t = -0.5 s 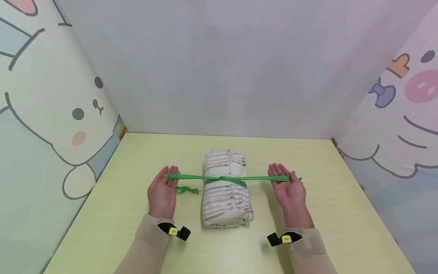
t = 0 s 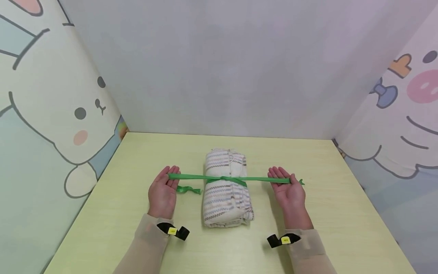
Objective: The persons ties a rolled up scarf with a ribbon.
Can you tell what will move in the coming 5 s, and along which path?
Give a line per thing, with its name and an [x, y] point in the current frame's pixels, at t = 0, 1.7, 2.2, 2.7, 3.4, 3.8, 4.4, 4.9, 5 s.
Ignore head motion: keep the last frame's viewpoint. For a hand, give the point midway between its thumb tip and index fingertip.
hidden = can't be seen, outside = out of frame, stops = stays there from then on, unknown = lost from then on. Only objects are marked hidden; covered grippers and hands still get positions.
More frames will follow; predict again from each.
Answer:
left hand: [164, 171] [130, 172] [119, 163] [168, 159] [208, 181] [209, 185] [209, 185] [199, 185] [197, 184]
right hand: [289, 171] [295, 173] [305, 167] [278, 172] [248, 182] [245, 182] [246, 183] [255, 181] [258, 181]

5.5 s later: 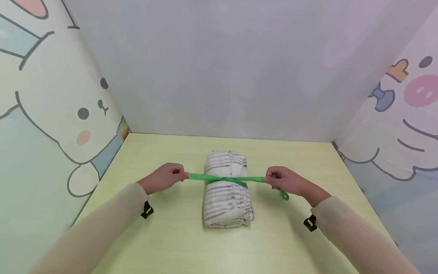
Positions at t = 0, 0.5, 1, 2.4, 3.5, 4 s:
left hand: [184, 180] [169, 181] [157, 182] [146, 188] [131, 186] unknown
right hand: [269, 184] [276, 186] [284, 188] [300, 193] [308, 193] unknown

